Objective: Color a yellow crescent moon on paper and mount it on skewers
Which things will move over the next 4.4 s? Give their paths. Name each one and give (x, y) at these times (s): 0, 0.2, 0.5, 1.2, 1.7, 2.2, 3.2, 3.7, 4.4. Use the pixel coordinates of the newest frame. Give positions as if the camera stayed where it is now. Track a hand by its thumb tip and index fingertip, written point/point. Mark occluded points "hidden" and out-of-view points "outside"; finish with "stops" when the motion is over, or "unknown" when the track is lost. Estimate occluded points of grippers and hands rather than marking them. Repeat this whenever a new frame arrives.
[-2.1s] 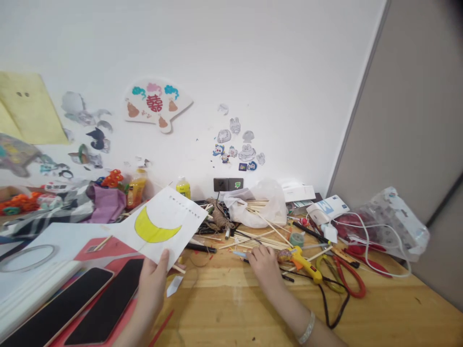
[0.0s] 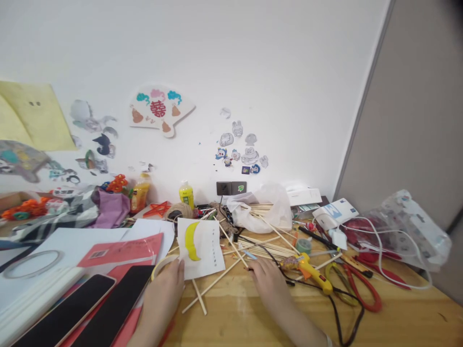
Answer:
white paper with yellow crescent moon: (200, 247) (206, 249) (214, 265) (236, 313) stops
black pencil: hidden (279, 274) (268, 288) (277, 263) (294, 299) (304, 306) (279, 320) (283, 322) (282, 319)
left hand: (188, 264)/(184, 264) (203, 266)/(206, 288) unknown
right hand: (255, 266)/(247, 271) (267, 266)/(254, 264) (278, 265)/(267, 257) (279, 244)/(281, 240) (253, 267)/(258, 266) (265, 292)/(275, 307) (262, 306)/(268, 325) (262, 308)/(269, 325) (259, 310)/(267, 325)

